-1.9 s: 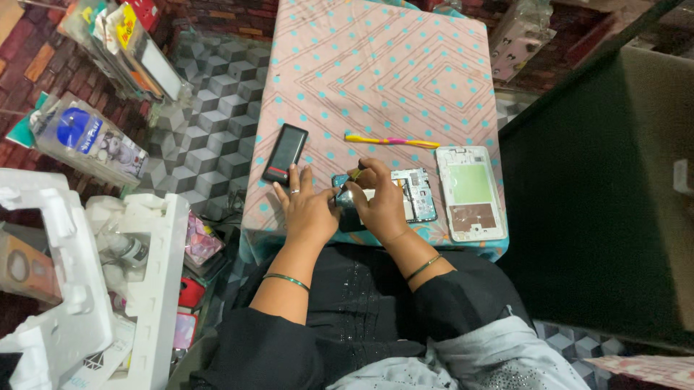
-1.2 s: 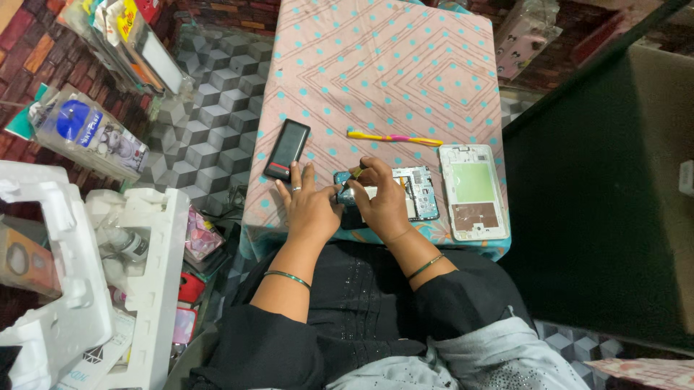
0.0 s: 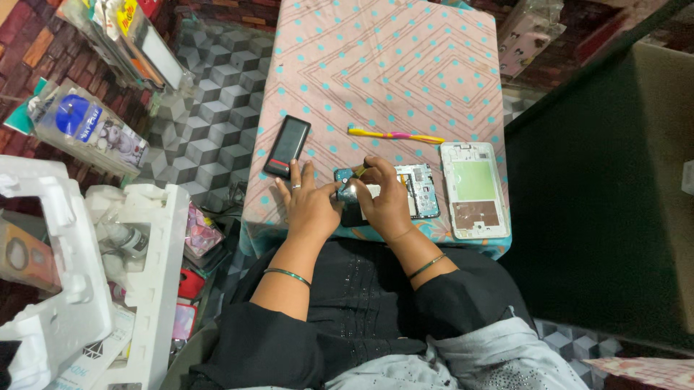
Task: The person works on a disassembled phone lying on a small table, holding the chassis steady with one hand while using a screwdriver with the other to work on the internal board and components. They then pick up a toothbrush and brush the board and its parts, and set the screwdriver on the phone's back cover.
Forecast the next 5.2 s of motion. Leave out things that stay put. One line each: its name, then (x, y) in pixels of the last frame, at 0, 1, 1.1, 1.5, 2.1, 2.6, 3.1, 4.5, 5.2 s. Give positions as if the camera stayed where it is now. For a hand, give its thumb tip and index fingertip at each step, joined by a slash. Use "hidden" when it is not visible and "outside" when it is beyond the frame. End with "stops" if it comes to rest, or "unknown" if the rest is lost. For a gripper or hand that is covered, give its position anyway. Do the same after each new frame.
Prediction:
green and black screwdriver: (357, 174) (359, 176) (359, 176) (357, 176) (357, 176) (357, 177) (357, 176) (345, 188) (471, 172)
left hand: (340, 205)/(341, 186) (340, 205)/(342, 187) (341, 205)/(342, 187) (341, 206)/(341, 186) (342, 207)/(342, 186) (341, 205)/(342, 186) (341, 207)/(342, 186) (339, 198)/(341, 185) (353, 226)/(334, 184)
right hand: (352, 183)/(370, 159) (355, 186)/(373, 164) (357, 186)/(374, 164) (354, 186)/(372, 163) (353, 186)/(370, 164) (353, 185)/(370, 163) (354, 186)/(369, 163) (340, 191)/(344, 176) (462, 178)/(498, 157)

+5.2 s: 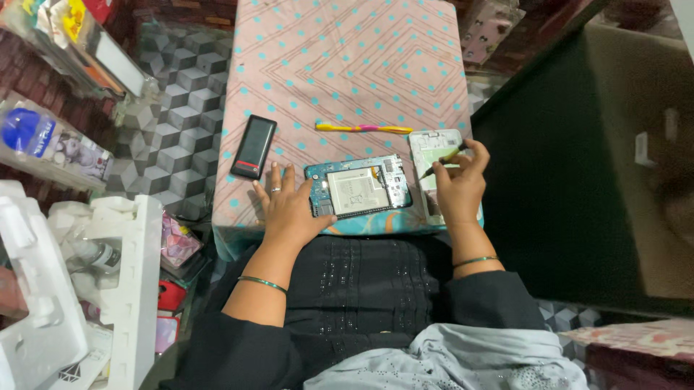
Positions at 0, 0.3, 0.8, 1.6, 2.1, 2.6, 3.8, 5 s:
green and black screwdriver: (445, 159) (429, 158) (422, 168) (419, 170) stops
left hand: (333, 222)/(311, 182) (323, 214)/(302, 177) stops
right hand: (436, 166)/(469, 143) (420, 166)/(449, 143) (416, 174)/(442, 153) (413, 176)/(436, 154) (408, 174)/(427, 153) (408, 174)/(425, 151) (411, 172)/(434, 153) (410, 175)/(428, 152)

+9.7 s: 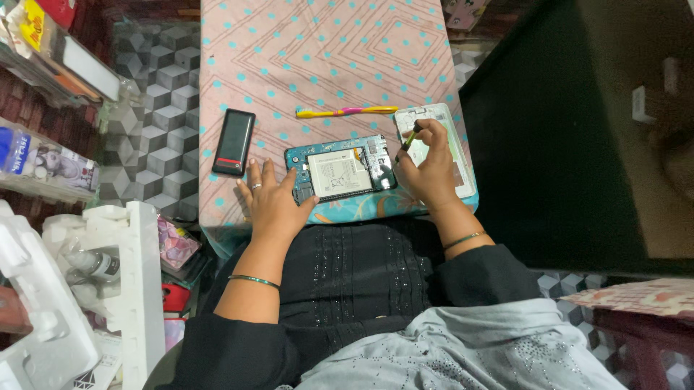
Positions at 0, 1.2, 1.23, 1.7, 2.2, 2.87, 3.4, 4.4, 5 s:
green and black screwdriver: (408, 143) (405, 144) (405, 145) (411, 143) (407, 143) (406, 142) (405, 140) (427, 121) (414, 125)
right hand: (402, 154)/(423, 123) (402, 155)/(416, 127) (401, 155)/(417, 126) (407, 154)/(425, 124) (401, 155)/(417, 124) (399, 153)/(416, 123) (401, 156)/(414, 123) (418, 131)/(449, 102) (409, 134)/(435, 106)

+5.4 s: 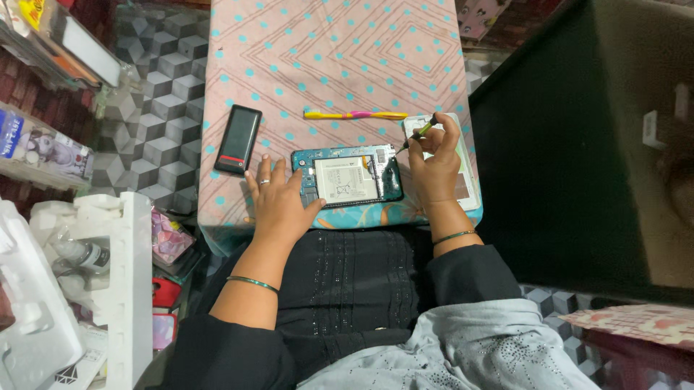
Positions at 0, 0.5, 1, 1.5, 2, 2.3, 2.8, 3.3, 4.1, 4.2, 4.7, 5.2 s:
green and black screwdriver: (419, 133) (417, 134) (415, 136) (415, 132) (403, 135) (402, 136) (415, 135) (369, 135) (454, 146) (449, 152) (444, 152) (439, 152)
left hand: (323, 204)/(299, 173) (323, 203)/(299, 174) (323, 203)/(299, 173) (320, 203)/(297, 173) (321, 201)/(298, 171) (322, 202)/(299, 171) (323, 201)/(299, 171) (328, 207)/(302, 168) (340, 210)/(300, 162) stops
right hand: (412, 142)/(440, 116) (412, 144)/(435, 116) (408, 143)/(433, 118) (410, 139)/(431, 114) (395, 139)/(408, 117) (399, 141)/(410, 117) (409, 142)/(433, 117) (364, 144)/(386, 118) (449, 145)/(473, 103) (442, 150)/(458, 113) (396, 126)/(399, 113) (368, 117)/(365, 113)

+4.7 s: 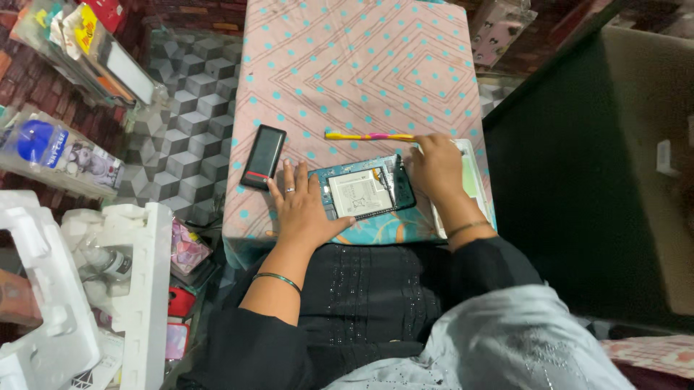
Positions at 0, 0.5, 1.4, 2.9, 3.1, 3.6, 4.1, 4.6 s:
yellow and pink toothbrush: (373, 136) (373, 142) (358, 196) (402, 174) (368, 183) (376, 187) (420, 174) (417, 179)
left hand: (350, 222)/(311, 176) (354, 225)/(314, 179) (336, 223)/(302, 171) (337, 222)/(316, 184) (338, 222)/(307, 171) (337, 222)/(308, 174) (341, 225)/(324, 182) (338, 217)/(321, 181)
right hand: (411, 147)/(414, 134) (383, 138)/(380, 134) (381, 205)/(370, 194) (416, 188)/(411, 177) (388, 196)/(383, 186) (393, 205)/(388, 191) (433, 189)/(431, 178) (435, 194)/(432, 182)

